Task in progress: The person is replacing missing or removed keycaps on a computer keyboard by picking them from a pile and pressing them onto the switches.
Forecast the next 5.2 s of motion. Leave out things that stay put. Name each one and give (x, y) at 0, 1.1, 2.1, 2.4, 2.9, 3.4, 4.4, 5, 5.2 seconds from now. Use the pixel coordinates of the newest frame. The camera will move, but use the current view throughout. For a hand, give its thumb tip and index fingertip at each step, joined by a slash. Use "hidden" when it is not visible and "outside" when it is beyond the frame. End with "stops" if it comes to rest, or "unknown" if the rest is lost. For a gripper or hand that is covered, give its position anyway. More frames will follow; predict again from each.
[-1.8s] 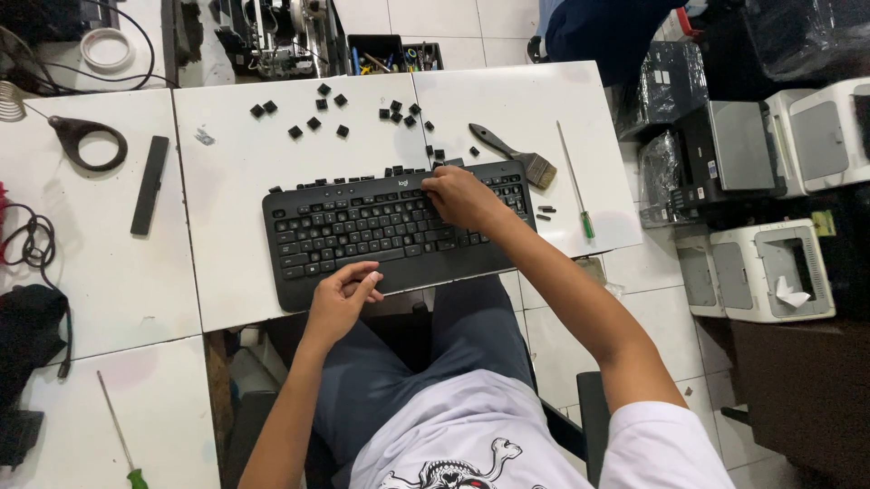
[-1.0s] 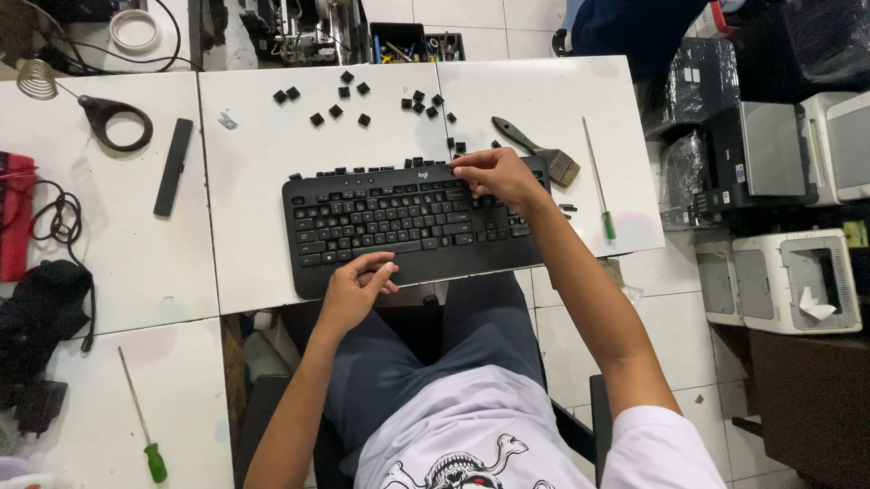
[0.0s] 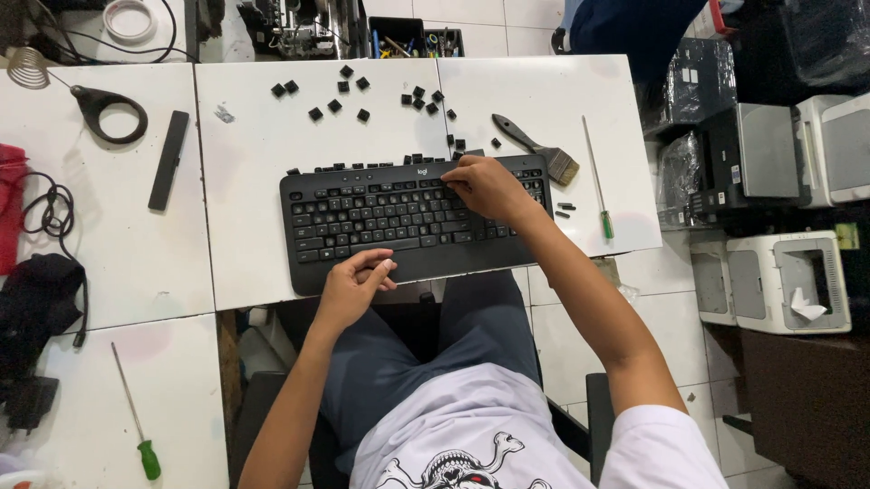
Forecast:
black keycap: (417, 158) (417, 158) (417, 158) (417, 158) (414, 157) (435, 157) (404, 267) (411, 283) (413, 283)
left hand: (389, 265)/(392, 252) (388, 265)/(392, 253) (389, 265)/(392, 252) (389, 265)/(392, 253) (389, 266)/(393, 253) (386, 265)/(391, 253) (404, 274)/(402, 255) (411, 294)/(410, 272) (413, 293)/(412, 273)
right hand: (452, 184)/(444, 180) (463, 198)/(446, 177) (448, 195)/(453, 179) (445, 181)/(442, 169) (411, 157)/(410, 148) (438, 152)/(434, 142) (411, 278)/(407, 252) (417, 297)/(412, 284) (421, 297)/(415, 285)

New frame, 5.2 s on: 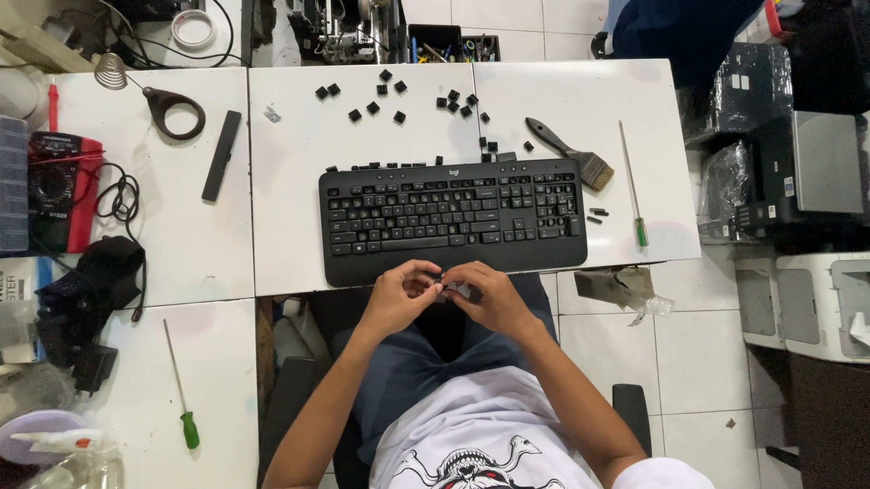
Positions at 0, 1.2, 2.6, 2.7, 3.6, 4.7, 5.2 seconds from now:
black keycap: (440, 280) (475, 236) stops
black square keycap: (442, 102) (442, 102) (442, 102) (442, 102) (442, 102) (466, 202) (428, 263)
left hand: (440, 290)/(440, 270) (442, 280)/(442, 263) (439, 278)/(440, 262) (438, 278)/(441, 263) (390, 252)/(394, 249) (392, 254)/(396, 248) (423, 272)/(425, 255)
right hand: (448, 293)/(442, 282) (477, 239)/(474, 234) (462, 272)/(479, 240) (471, 274)/(482, 245) (459, 130)/(453, 123) (475, 202)/(451, 196) (433, 269)/(425, 257)

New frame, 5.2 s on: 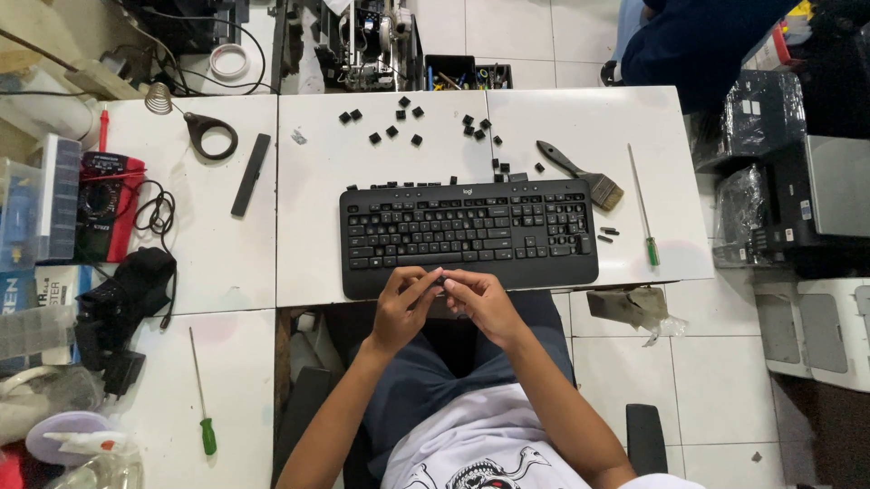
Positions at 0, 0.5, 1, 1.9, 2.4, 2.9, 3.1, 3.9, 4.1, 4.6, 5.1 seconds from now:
black square keycap: (442, 278) (440, 295) (444, 296) (470, 222) (468, 220) hidden hidden hidden hidden hidden hidden
black square keycap: (504, 167) (504, 167) (504, 167) (504, 167) (504, 167) (504, 167) (504, 167) (504, 167) (504, 167) (507, 163) (445, 282)
left hand: (436, 287)/(439, 270) (441, 298)/(445, 284) (438, 310)/(445, 289) (425, 272)/(441, 268) (426, 273)/(443, 270) (429, 276)/(442, 269) (429, 278)/(443, 270) (432, 280)/(443, 270) (432, 279)/(443, 270) (432, 280)/(442, 269) (441, 285)/(445, 269)
right hand: (446, 284)/(438, 272) (440, 300)/(441, 288) (441, 315)/(430, 297) (470, 228)/(467, 220) (472, 225)/(470, 220) (475, 236)/(474, 207) (472, 240)/(475, 215) (510, 166)/(507, 156) (495, 168)/(496, 152) (506, 165)/(508, 156) (446, 286)/(444, 267)

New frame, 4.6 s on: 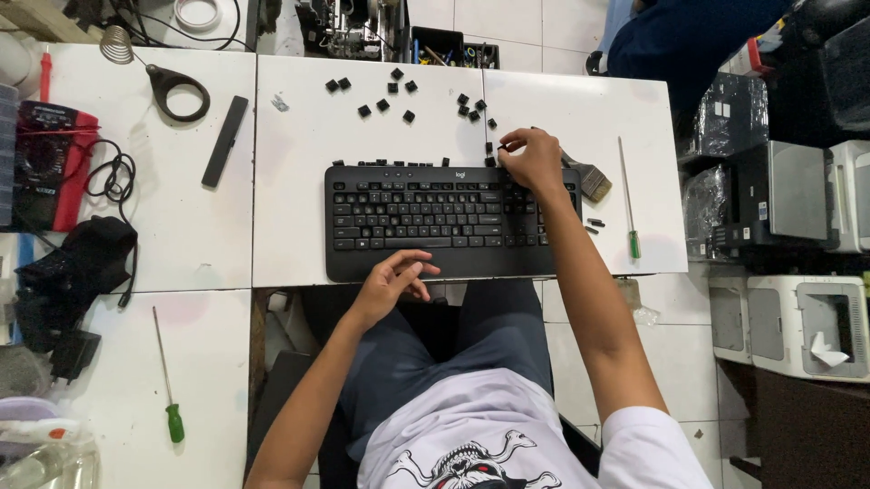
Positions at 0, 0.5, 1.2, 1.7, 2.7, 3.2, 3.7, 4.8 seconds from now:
black square keycap: (502, 148) (436, 269) (432, 269) (477, 204) (470, 196) hidden hidden hidden
right hand: (498, 150)/(502, 142) (436, 273)/(434, 253) (434, 277)/(433, 259) (476, 211)/(472, 198) (475, 204)/(472, 197) (436, 227)/(470, 192) (430, 227)/(470, 192) (452, 217)/(471, 198)

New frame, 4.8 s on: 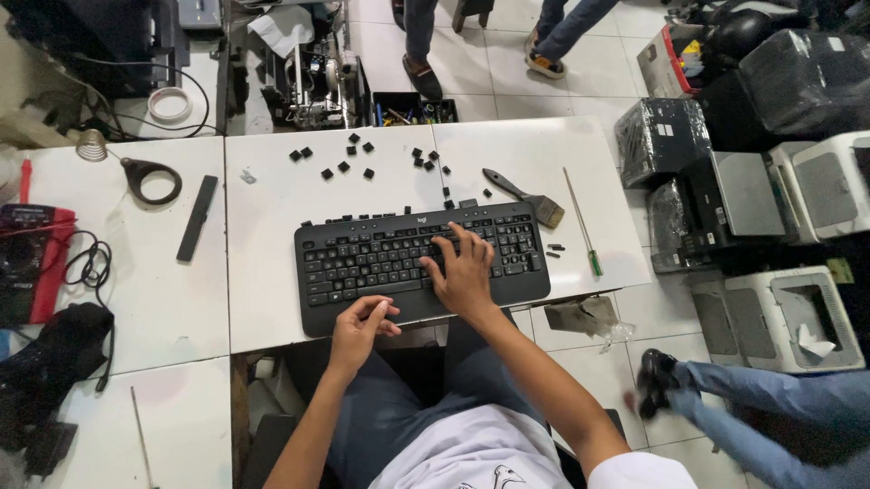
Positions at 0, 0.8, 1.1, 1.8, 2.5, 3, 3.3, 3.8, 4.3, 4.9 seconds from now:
black square keycap: (428, 164) hidden hidden (433, 176) (437, 249) (392, 304) (398, 310) (398, 313) (403, 316) (465, 279)
left hand: (383, 305)/(391, 300) (383, 304)/(390, 299) (382, 305)/(389, 300) (384, 304)/(391, 300) (385, 305)/(392, 300) (388, 307)/(389, 297) (399, 313)/(396, 303) (399, 324)/(399, 304) (403, 318)/(404, 307) (394, 314)/(401, 306)
right hand: (420, 261)/(436, 240) (427, 185)/(430, 179) (436, 195)/(434, 189) (427, 185)/(427, 177) (453, 255)/(446, 232) (398, 315)/(392, 295) (404, 322)/(394, 304) (409, 326)/(401, 320) (407, 322)/(399, 311) (461, 285)/(463, 271)

